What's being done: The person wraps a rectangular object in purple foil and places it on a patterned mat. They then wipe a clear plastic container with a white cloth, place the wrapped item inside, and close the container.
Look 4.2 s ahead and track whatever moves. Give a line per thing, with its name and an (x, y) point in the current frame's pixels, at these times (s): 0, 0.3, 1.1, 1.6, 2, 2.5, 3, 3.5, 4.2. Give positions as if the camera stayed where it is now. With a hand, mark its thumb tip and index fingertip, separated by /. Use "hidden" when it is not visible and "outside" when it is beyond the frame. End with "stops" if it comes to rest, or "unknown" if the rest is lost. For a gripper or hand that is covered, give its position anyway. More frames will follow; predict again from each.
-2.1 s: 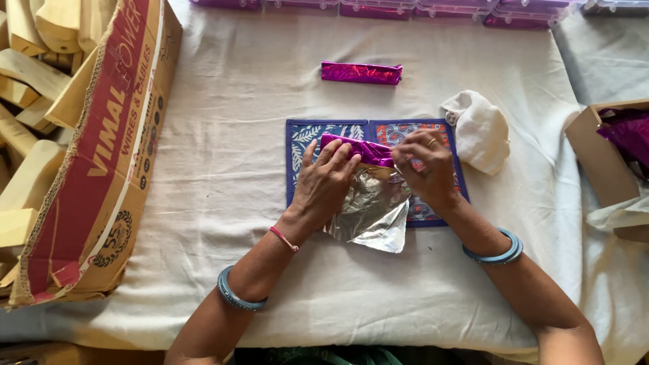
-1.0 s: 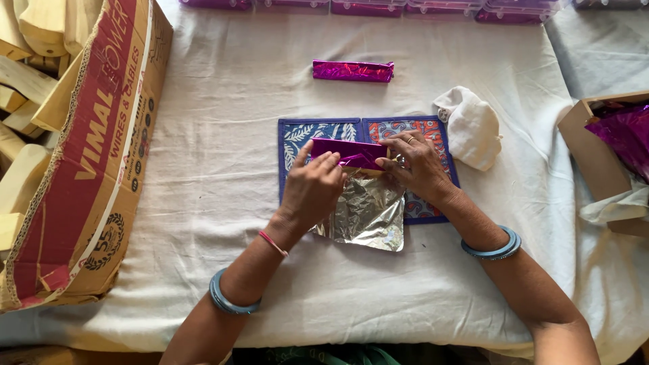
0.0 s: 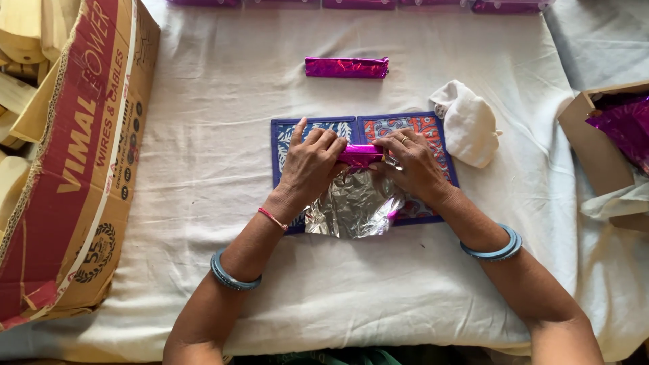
left hand: (346, 168)/(345, 139) (347, 170)/(348, 132) (338, 165)/(343, 147) (342, 164)/(344, 156) (343, 167)/(345, 160) (340, 173)/(345, 151) (334, 169)/(336, 137) (339, 167)/(342, 145) (334, 162)/(336, 131)
right hand: (372, 168)/(375, 143) (373, 169)/(376, 145) (376, 165)/(377, 145) (375, 160)/(380, 145) (374, 163)/(379, 148) (370, 170)/(377, 155) (368, 174)/(374, 151) (382, 147)/(383, 132) (377, 163)/(381, 138)

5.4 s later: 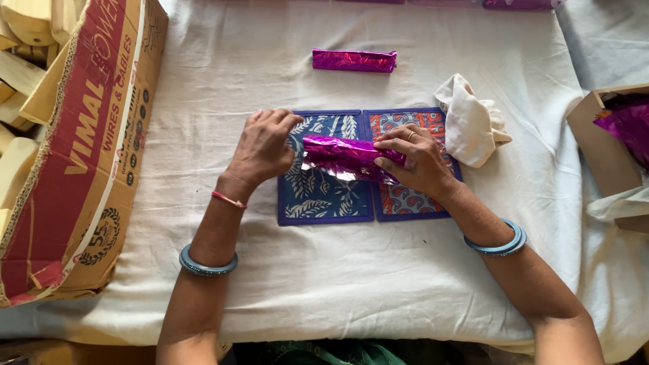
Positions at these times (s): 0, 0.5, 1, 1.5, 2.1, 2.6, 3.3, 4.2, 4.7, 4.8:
left hand: (283, 144)/(301, 121) (334, 157)/(336, 128) (337, 162)/(333, 142) (336, 168)/(333, 147) (334, 168)/(332, 146) (336, 168)/(337, 142) (333, 172)/(330, 154) (307, 142)/(307, 122) (363, 179)/(364, 141) (362, 178)/(363, 141)
right hand: (376, 161)/(377, 146) (377, 168)/(375, 149) (377, 164)/(381, 142) (417, 138)/(415, 129) (411, 161)/(402, 150) (379, 166)/(377, 145) (383, 188)/(383, 170) (376, 186)/(373, 156) (387, 184)/(384, 155) (406, 182)/(402, 163)

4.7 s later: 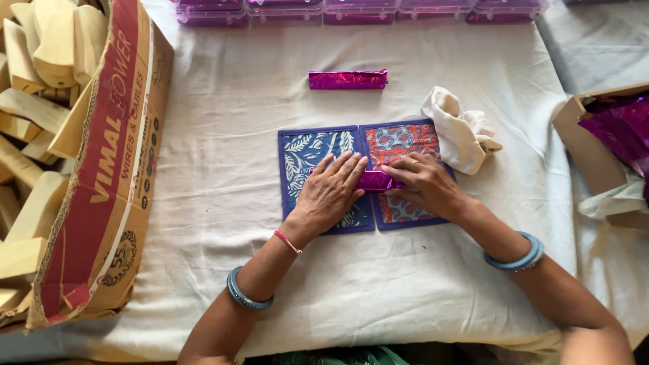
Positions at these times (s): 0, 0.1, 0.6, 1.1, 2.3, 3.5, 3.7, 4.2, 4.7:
block wrapped in purple foil: (360, 180) (361, 179) (355, 181) (347, 120) (347, 101) stops
white cloth: (459, 131) (459, 131) (459, 131) (459, 131) (467, 130) (501, 156) (501, 157) (503, 159) (493, 154)
left hand: (364, 193)/(364, 157) (363, 192)/(363, 157) (360, 193)/(355, 152) (326, 158)/(307, 127) (330, 170)/(319, 143) (328, 171)/(317, 145) (329, 171)/(318, 146) (333, 169)/(323, 143) (338, 172)/(332, 145)
right hand: (388, 196)/(383, 170) (405, 193)/(401, 176) (371, 196)/(363, 171) (364, 136)/(360, 117) (398, 129)/(399, 110) (469, 142)/(497, 112) (470, 143)/(496, 115) (476, 146)/(495, 129) (472, 148)/(487, 137)

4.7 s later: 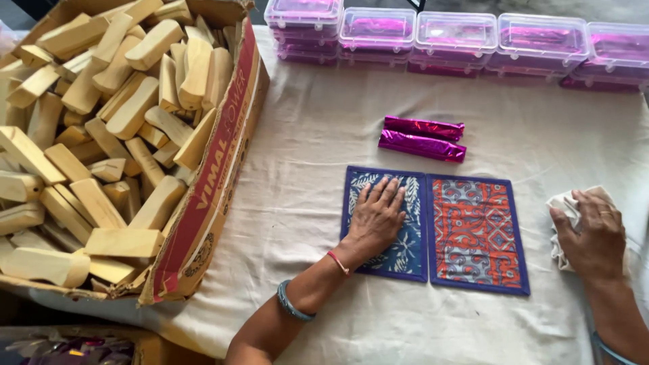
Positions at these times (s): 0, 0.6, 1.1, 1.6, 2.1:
white cloth: (580, 225) (569, 218) (574, 227) stops
left hand: (403, 213)/(401, 186) (398, 218)/(396, 193) outside unknown
right hand: (555, 212)/(576, 203) (556, 204)/(564, 200) (546, 206)/(559, 199) stops

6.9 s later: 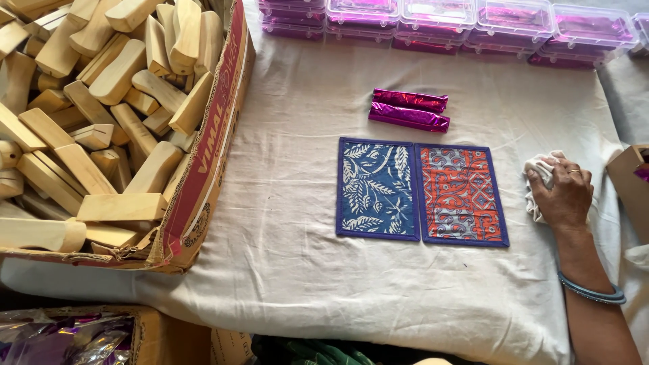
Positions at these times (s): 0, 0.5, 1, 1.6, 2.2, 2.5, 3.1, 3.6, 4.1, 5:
white cloth: (551, 185) (547, 184) (540, 184) (545, 175) (452, 155) (434, 167) (459, 160) (432, 170) (452, 173) (450, 158)
clear plastic container: hidden hidden (57, 277) (427, 182) (436, 184) (443, 183) (435, 183) (441, 183) (434, 183) (435, 181)
right hand: (531, 174)/(546, 167) (525, 174)/(540, 163) (516, 178)/(534, 159) (541, 164)/(553, 150) (444, 159)/(451, 139) (401, 169)/(403, 146) (447, 175)/(443, 154) (398, 184)/(399, 156) (442, 184)/(442, 167) (437, 156)/(442, 140)

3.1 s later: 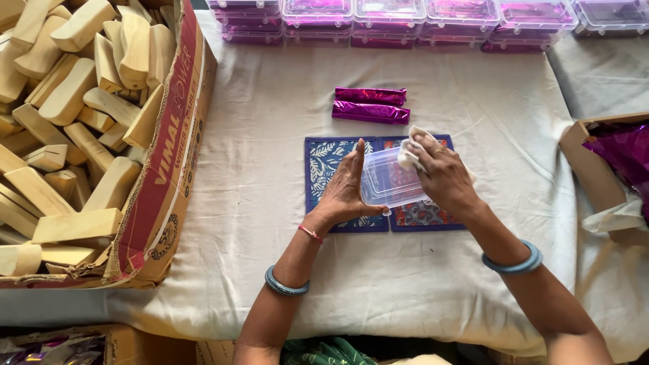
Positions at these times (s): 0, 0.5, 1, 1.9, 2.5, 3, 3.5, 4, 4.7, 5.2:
white cloth: (421, 152) (395, 164) (415, 165) (414, 151) (440, 172) (442, 193) (419, 141) (402, 157) (394, 158) (425, 188)
right hand: (411, 167)/(405, 147) (364, 181)/(363, 153) (406, 177)/(405, 160) (401, 150)/(404, 134) (424, 167)/(441, 163) (418, 189)/(431, 186) (410, 158)/(411, 138) (365, 160)/(369, 146) (367, 174)/(362, 146) (412, 207)/(398, 189)

